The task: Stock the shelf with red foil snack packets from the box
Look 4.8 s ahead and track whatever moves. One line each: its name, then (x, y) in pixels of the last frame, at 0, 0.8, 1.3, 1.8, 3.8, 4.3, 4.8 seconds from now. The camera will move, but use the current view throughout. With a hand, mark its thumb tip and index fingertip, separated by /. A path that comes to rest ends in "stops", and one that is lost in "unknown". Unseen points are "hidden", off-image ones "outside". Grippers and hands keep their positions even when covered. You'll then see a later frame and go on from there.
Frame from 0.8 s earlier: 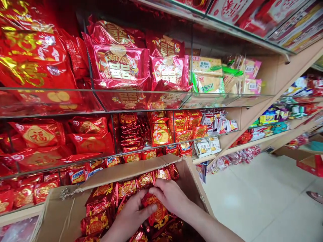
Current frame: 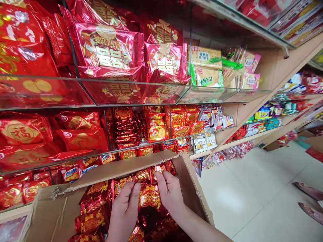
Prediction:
red foil snack packet: (149, 196) (151, 183) (151, 184) (142, 187) (121, 117) (123, 114) (123, 114)
left hand: (141, 187)/(141, 195) (140, 187)/(139, 174) (144, 187)/(138, 173) (141, 186)/(132, 167) (153, 199)/(155, 202) unknown
right hand: (157, 173)/(164, 187) (157, 193)/(157, 172) (165, 172)/(163, 182) (163, 183)/(159, 171) (125, 115)/(128, 107) (135, 205)/(137, 203) (148, 216)/(146, 199)

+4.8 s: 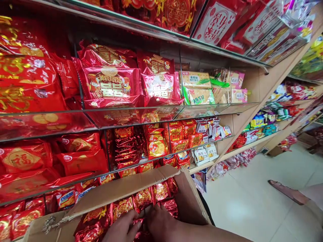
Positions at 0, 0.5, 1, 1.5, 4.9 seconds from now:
red foil snack packet: hidden (143, 214) (147, 216) (152, 221) hidden
left hand: (139, 222)/(141, 223) (138, 203)/(140, 213) (136, 211)/(134, 231) (139, 202)/(155, 203) (138, 212)/(137, 212)
right hand: outside/(150, 225) (143, 211)/(149, 207) (159, 193)/(163, 206) (159, 235)/(165, 239) outside/(135, 227)

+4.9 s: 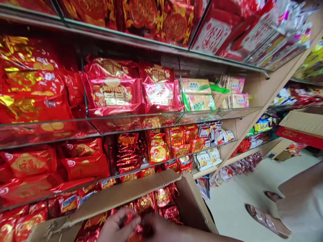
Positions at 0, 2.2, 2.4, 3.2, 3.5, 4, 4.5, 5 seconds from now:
red foil snack packet: (134, 229) (124, 140) (124, 140) (123, 140) (123, 140) (127, 140) stops
right hand: outside/(136, 233) (126, 143)/(128, 130) (124, 144)/(129, 131) (123, 148)/(124, 133) (121, 147)/(125, 133) outside/(138, 234) outside/(140, 238) (160, 205)/(165, 219)

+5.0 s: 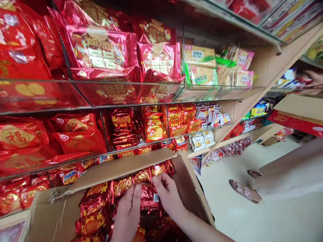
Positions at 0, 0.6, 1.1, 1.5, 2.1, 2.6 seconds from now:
red foil snack packet: (148, 197) (149, 196) (143, 200) (125, 211) (148, 185) (153, 192)
left hand: (142, 185)/(147, 187) (135, 185)/(136, 201) (125, 193)/(128, 207) (136, 187)/(135, 206) (144, 195)/(142, 198) (149, 198)/(146, 182)
right hand: (154, 177)/(159, 188) (160, 172)/(168, 187) (155, 177)/(161, 192) (144, 194)/(143, 179) (151, 186)/(152, 181) (154, 198)/(149, 176)

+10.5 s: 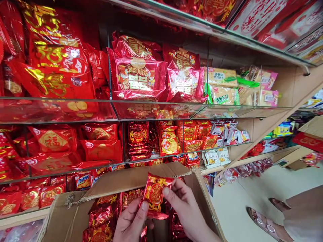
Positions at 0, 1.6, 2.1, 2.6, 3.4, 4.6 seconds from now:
red foil snack packet: (156, 196) (134, 138) (137, 138) stops
red foil snack packet: hidden hidden hidden hidden (155, 216) (149, 207)
right hand: (163, 191)/(163, 191) (139, 135)/(141, 130) (142, 208)/(142, 206) outside/(149, 226) (167, 187)/(159, 198) (155, 219)/(156, 194)

